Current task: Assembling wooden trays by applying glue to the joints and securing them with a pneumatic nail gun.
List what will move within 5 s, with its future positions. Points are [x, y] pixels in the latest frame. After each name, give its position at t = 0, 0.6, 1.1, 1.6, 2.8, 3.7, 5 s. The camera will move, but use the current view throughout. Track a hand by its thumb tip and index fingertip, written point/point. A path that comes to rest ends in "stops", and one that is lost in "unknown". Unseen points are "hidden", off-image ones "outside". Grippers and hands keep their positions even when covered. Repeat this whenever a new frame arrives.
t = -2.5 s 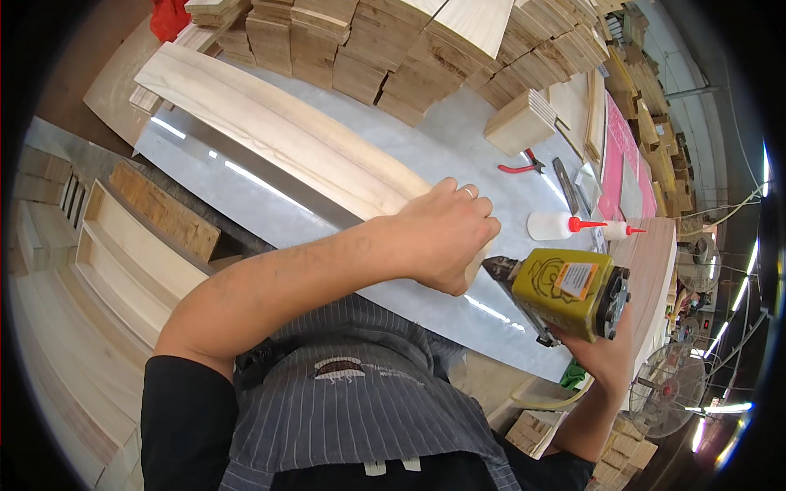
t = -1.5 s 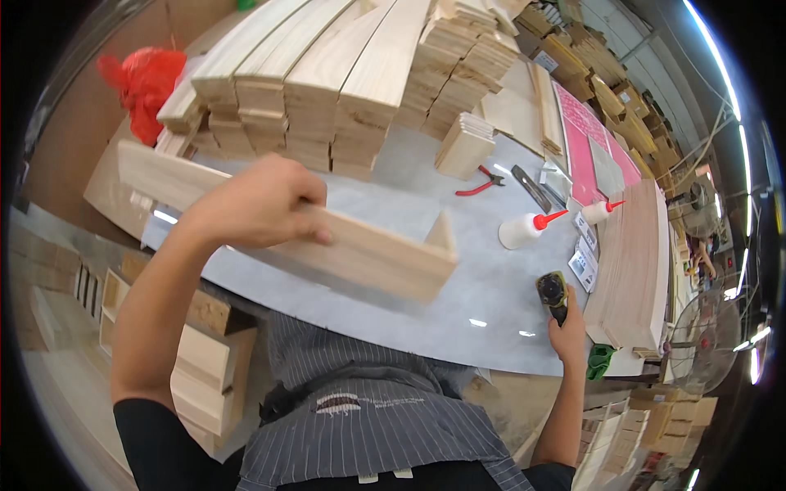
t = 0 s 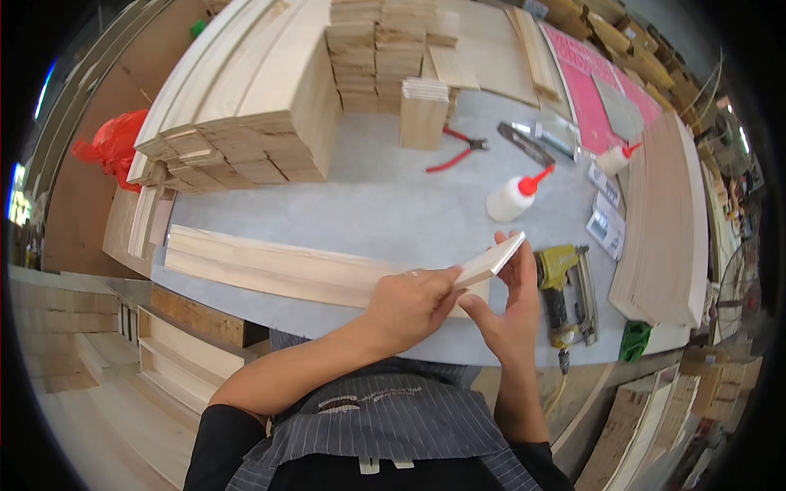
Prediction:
yellow pneumatic nail gun: [562, 288] [562, 288] [562, 288] [562, 288] [562, 288] [562, 288] [593, 324]
long wooden plank with attached end piece: [313, 275] [334, 284] [339, 281] [330, 280] [321, 284] [319, 283] [308, 273]
short wooden end piece: [489, 261] [528, 311] [533, 312] [557, 312] [568, 310] [560, 312] [479, 322]
left hand: [458, 302]/[456, 271] [459, 334]/[474, 278] [460, 341]/[486, 275] [447, 342]/[479, 277] [441, 341]/[474, 280] [435, 342]/[469, 284] [469, 339]/[477, 294]
right hand: [465, 290]/[512, 236] [491, 334]/[526, 282] [470, 336]/[487, 278] [461, 337]/[478, 277] [455, 339]/[468, 280] [450, 343]/[464, 282] [583, 362]/[600, 326]

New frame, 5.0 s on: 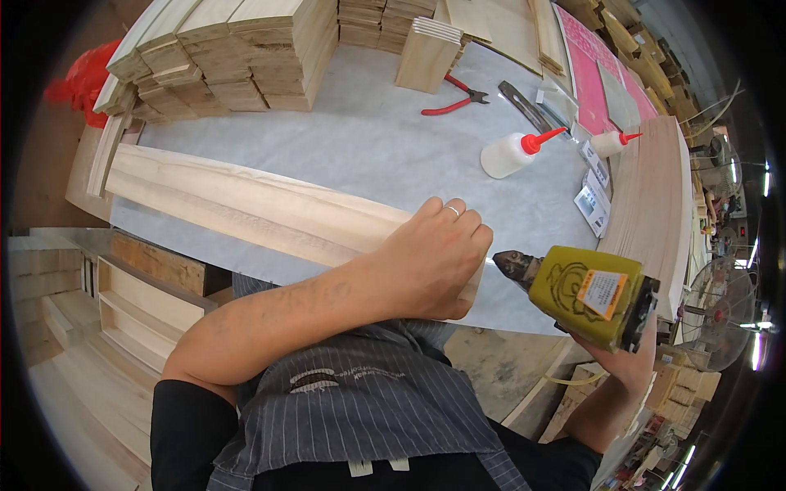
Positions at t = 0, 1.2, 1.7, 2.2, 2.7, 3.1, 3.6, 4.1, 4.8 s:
yellow pneumatic nail gun: [582, 295] [563, 324] [568, 318] [562, 239] [559, 251] stops
white glue bottle with red nozzle: [510, 153] [510, 153] [510, 153] [510, 153] [509, 150] [540, 94] [175, 152] [168, 148] [173, 146]
long wooden plank with attached end piece: [282, 211] [277, 212] [277, 212] [300, 243] [313, 229] [307, 211] stops
short wooden end piece: [475, 276] hidden hidden [489, 243] [500, 249] [489, 241] stops
left hand: [456, 295]/[470, 247] [459, 291]/[470, 253] [457, 296]/[470, 246] [285, 262]/[288, 231] [338, 257]/[343, 228] [381, 251]/[375, 200] [392, 251]/[381, 199] stops
right hand: [570, 331]/[590, 297] [562, 370]/[577, 323] [562, 348]/[578, 298] [552, 266]/[578, 226] [500, 162]/[523, 140] [572, 130]/[591, 78] [212, 125]/[248, 75] [197, 132]/[233, 79] [194, 131]/[234, 85]

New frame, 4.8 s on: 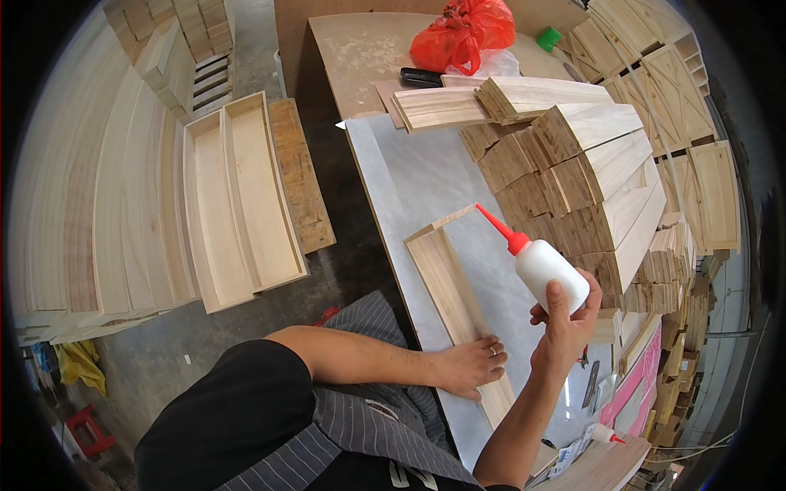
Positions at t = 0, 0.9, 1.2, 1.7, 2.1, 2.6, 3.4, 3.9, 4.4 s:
white glue bottle with red nozzle: [549, 274] [568, 330] [608, 466] [571, 482] [570, 484] outside [590, 399] [580, 397] [580, 397]
long plain wooden plank: hidden hidden hidden hidden hidden hidden [596, 118] [558, 84] [565, 86]
left hand: [475, 397]/[500, 369] [472, 398]/[496, 372] [458, 363]/[493, 337] [473, 395]/[511, 370] [472, 395]/[510, 369] [472, 392]/[511, 367] [612, 274]/[610, 224] [491, 88]/[465, 60] [503, 90]/[501, 68]
right hand: [555, 278]/[575, 274] [572, 348]/[586, 315] [598, 485]/[608, 471] [557, 490]/[568, 484] outside/[568, 484] outside [575, 391]/[590, 383] [554, 418]/[577, 417] [555, 448]/[575, 445]

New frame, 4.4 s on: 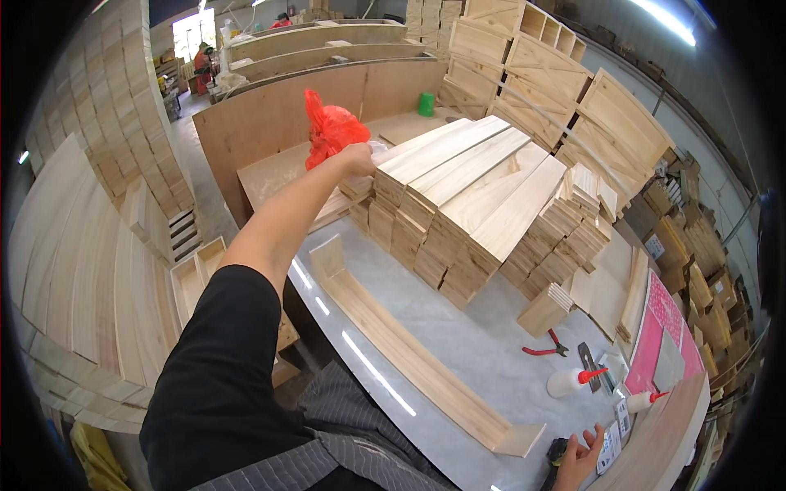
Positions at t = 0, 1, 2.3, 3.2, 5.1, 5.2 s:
long plain wooden plank: [405, 144] [306, 218] [342, 234] [406, 353] [484, 393] [485, 393]
left hand: [371, 174]/[366, 157] [352, 244]/[364, 241] [413, 299]/[422, 275] [457, 425]/[509, 377] [485, 453]/[529, 423] [485, 453]/[529, 423]
right hand: [573, 444]/[599, 430] [474, 325]/[500, 286] [470, 303]/[469, 289] [536, 482]/[569, 447] [487, 460]/[525, 423] [486, 460]/[525, 422]

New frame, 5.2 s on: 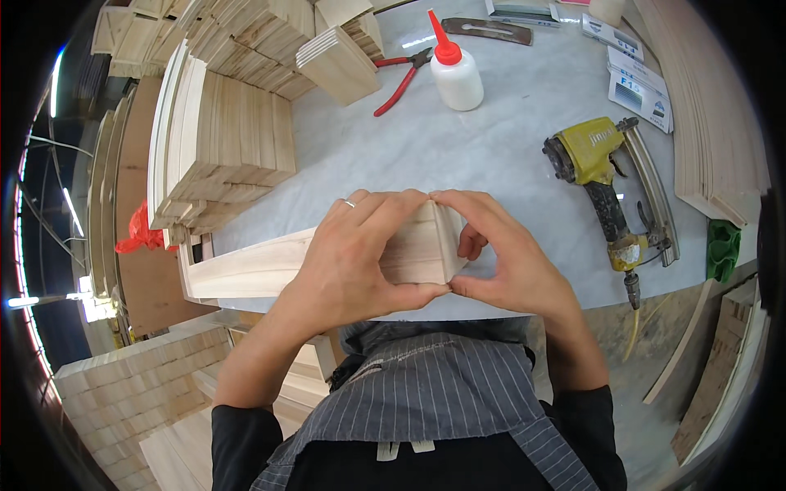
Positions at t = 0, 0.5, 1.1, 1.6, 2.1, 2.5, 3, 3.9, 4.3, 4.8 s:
yellow pneumatic nail gun: [599, 182] [599, 182] [599, 182] [606, 167] [615, 205] [557, 184] [549, 192] [567, 290] [695, 233] [670, 172]
long wooden plank with attached end piece: [428, 222] [428, 222] [428, 222] [428, 222] [428, 222] [428, 222] [428, 222] [428, 222] [345, 259] [277, 328]
long plain wooden plank: [301, 261] [300, 262] [305, 262] [300, 262] [302, 255] [303, 252] [303, 252] [305, 254] [326, 228] [255, 297]
left hand: [428, 285]/[427, 201] [429, 285]/[425, 201] [432, 285]/[428, 201] [453, 269]/[445, 198] [467, 264]/[454, 197] [472, 266]/[455, 200] [472, 262]/[454, 205] [472, 266]/[456, 208] [541, 234]/[524, 183] [247, 292]/[207, 246]
right hand: [453, 283]/[437, 196] [455, 284]/[438, 197] [454, 286]/[439, 198] [602, 188]/[627, 143] [607, 260]/[628, 188] [579, 252]/[586, 171] [589, 255]/[598, 189] [589, 339]/[610, 292] [683, 297]/[733, 174] unknown

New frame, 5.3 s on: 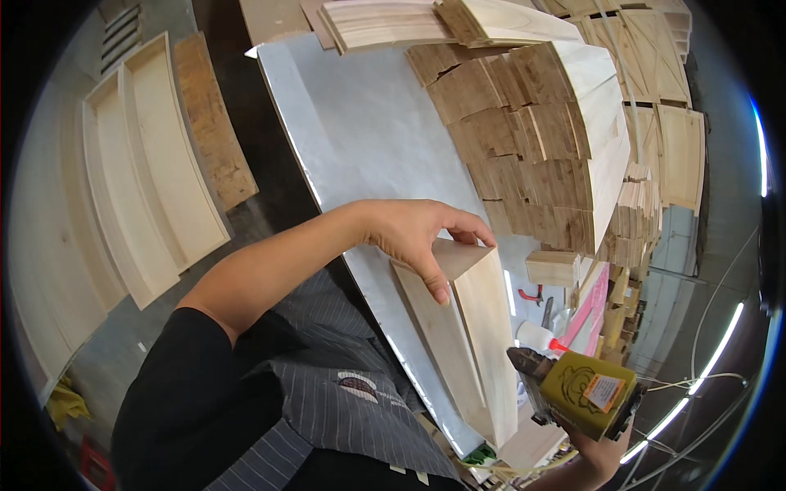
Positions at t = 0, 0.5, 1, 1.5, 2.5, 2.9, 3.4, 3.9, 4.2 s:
yellow pneumatic nail gun: [580, 393] [584, 324] [580, 303] [580, 301] [555, 332] [592, 370] [544, 439] [512, 384] [496, 394]
long wooden plank with attached end piece: [445, 356] [436, 342] [436, 339] [437, 339] [433, 344] [459, 359] [525, 354] [485, 303] [482, 299]
short wooden end piece: [488, 432] [466, 407] [467, 403] [470, 402] [468, 412] [495, 426] [516, 436] [497, 388] [494, 384]
long plain wooden plank: [491, 344] [492, 346] [489, 343] [489, 341] [487, 350] [495, 347] [471, 387] [427, 346] [427, 346]
left hand: [440, 306]/[488, 246] [442, 311]/[490, 258] [441, 312]/[488, 258] [441, 311]/[489, 257] [438, 310]/[487, 254] [450, 307]/[486, 243] [413, 291]/[427, 263] [336, 224]/[342, 215] [331, 224]/[356, 194]
right hand: [559, 420]/[589, 385] [560, 368]/[587, 332] [558, 349]/[583, 314] [553, 345]/[576, 311] [530, 377]/[553, 335] [558, 390]/[581, 375] [533, 441]/[550, 430] [489, 383]/[521, 378] [512, 346]/[536, 337]

